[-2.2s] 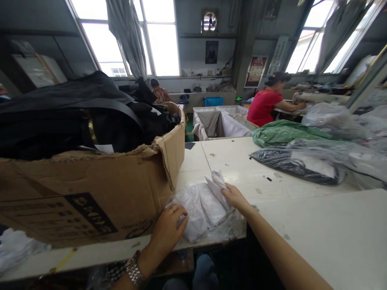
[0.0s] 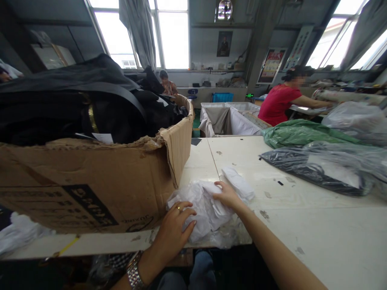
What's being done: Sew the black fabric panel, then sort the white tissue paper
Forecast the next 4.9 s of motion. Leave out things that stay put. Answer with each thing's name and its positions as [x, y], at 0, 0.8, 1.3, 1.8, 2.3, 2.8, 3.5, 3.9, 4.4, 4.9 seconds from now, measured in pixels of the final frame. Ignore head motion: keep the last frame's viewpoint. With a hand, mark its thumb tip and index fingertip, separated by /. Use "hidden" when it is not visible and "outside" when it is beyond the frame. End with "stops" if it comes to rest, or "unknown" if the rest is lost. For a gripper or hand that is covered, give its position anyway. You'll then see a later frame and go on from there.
folded white tissue paper stack: [238, 184] [238, 184] [234, 175] [241, 184] stops
left hand: [192, 220]/[196, 216] [211, 228]/[211, 212] [209, 228]/[209, 214] [205, 228]/[206, 214] [198, 229]/[199, 215] [190, 235]/[192, 216] [187, 237]/[183, 232] [192, 241]/[188, 222] [203, 219]/[203, 219] [194, 233]/[197, 229]
right hand: [216, 196]/[215, 184] [205, 204]/[216, 187] [230, 174]/[235, 162] [207, 206]/[213, 196] [217, 194]/[216, 190] [217, 192]/[212, 186] [212, 194]/[213, 197] [210, 194]/[213, 196] [211, 195]/[212, 197] [207, 207]/[206, 204]

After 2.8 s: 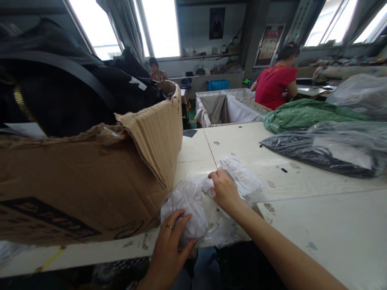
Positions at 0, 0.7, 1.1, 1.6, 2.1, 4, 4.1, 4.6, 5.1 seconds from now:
folded white tissue paper stack: [242, 176] [242, 176] [242, 176] [242, 176] [242, 176] [242, 176] [242, 176] [237, 169] [236, 168]
left hand: [187, 235]/[188, 214] [183, 238]/[178, 233] [189, 244]/[183, 222] [201, 216]/[201, 216] [191, 233]/[194, 230] [175, 227]/[173, 204] [176, 228]/[174, 205] [181, 230]/[188, 216] [182, 230]/[188, 217]
right hand: [215, 186]/[210, 179] [210, 188]/[212, 191] [208, 188]/[211, 191] [209, 189]/[210, 191] [205, 202]/[203, 199] [187, 201]/[192, 186] [183, 209]/[190, 187] [234, 172]/[245, 165] [234, 175]/[243, 159]

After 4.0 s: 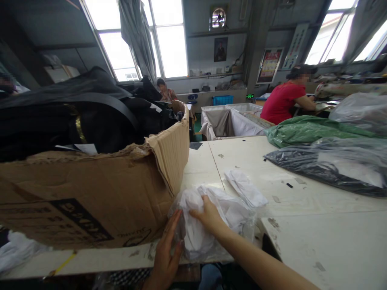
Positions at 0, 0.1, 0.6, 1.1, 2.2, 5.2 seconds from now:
folded white tissue paper stack: [246, 188] [246, 188] [241, 183] [240, 181] [215, 206] hidden
white tissue paper pile in clear plastic: [209, 219] [210, 219] [210, 222] [212, 223] [210, 229] [198, 265]
left hand: [180, 238]/[179, 215] [181, 239]/[180, 216] [185, 242]/[193, 228] stops
right hand: [192, 213]/[197, 198] [188, 221]/[195, 199] [238, 186]/[249, 178] [238, 189]/[246, 173] [191, 210]/[202, 187] unknown

